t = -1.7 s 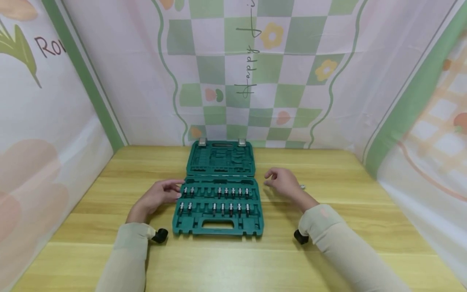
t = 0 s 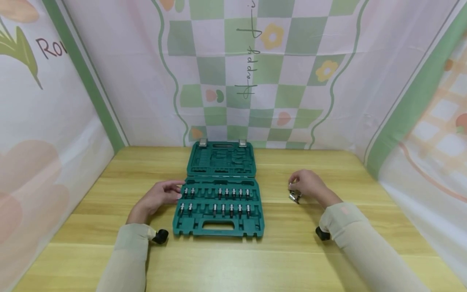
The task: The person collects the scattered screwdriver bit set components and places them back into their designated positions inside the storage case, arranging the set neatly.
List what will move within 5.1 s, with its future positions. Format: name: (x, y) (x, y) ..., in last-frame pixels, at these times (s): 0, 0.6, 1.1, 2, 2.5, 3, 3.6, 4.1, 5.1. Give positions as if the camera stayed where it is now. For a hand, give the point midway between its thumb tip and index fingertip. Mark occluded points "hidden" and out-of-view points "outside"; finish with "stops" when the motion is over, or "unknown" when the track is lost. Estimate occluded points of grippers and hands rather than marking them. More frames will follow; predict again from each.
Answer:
silver socket with dark screwdriver bit: (290, 184) (287, 182) (281, 180) (263, 174) (252, 176) (242, 177) (231, 183) (221, 188) (215, 191)
right hand: (299, 186) (296, 184) (290, 177) (272, 172) (262, 172) (252, 174) (241, 181) (231, 186) (224, 188)

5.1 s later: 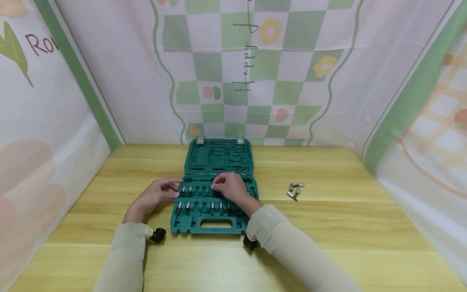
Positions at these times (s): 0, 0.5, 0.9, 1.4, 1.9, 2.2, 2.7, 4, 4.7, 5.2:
right hand: (221, 186) (219, 187) (220, 187) (221, 188) (224, 184) (229, 183) (245, 179) (284, 184) (295, 192) (295, 196)

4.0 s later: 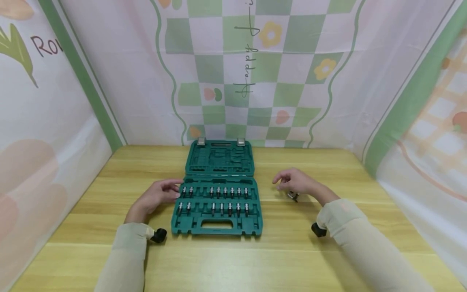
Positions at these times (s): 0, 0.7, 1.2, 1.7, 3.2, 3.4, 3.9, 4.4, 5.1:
silver socket with dark screwdriver bit: (293, 197) (293, 197) (289, 197) (286, 198) (254, 192) (250, 192) (235, 195) (224, 196) (212, 202)
right hand: (284, 185) (295, 193) (295, 197) (292, 198) (263, 189) (258, 190) (245, 192) (233, 193) (219, 198)

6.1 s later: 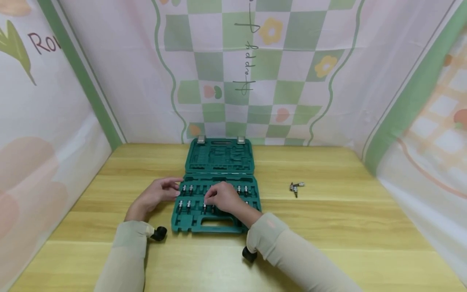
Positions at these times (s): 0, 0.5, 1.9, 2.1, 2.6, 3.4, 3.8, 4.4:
right hand: (214, 201) (214, 201) (231, 191) (236, 186) (252, 180) (285, 174) (299, 175) (310, 185)

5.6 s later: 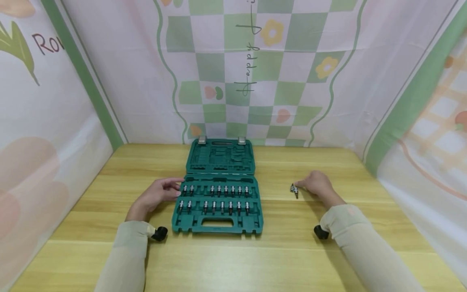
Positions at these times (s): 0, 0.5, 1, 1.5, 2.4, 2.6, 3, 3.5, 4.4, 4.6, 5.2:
silver socket with dark screwdriver bit: (300, 185) (300, 178) (291, 171) (277, 167) (254, 168) (245, 170) (232, 174) (220, 181) (209, 187) (207, 188) (205, 190)
right hand: (310, 186) (309, 179) (301, 170) (287, 166) (263, 167) (255, 169) (241, 174) (230, 181) (219, 184) (217, 185) (214, 185)

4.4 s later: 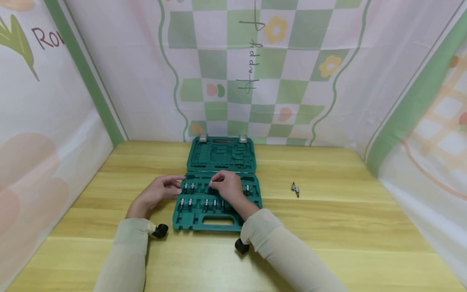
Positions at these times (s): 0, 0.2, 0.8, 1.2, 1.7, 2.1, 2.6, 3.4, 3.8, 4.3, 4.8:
right hand: (220, 183) (218, 183) (215, 184) (216, 183) (216, 183) (217, 182) (219, 177) (240, 172) (253, 170) (270, 171) (284, 172)

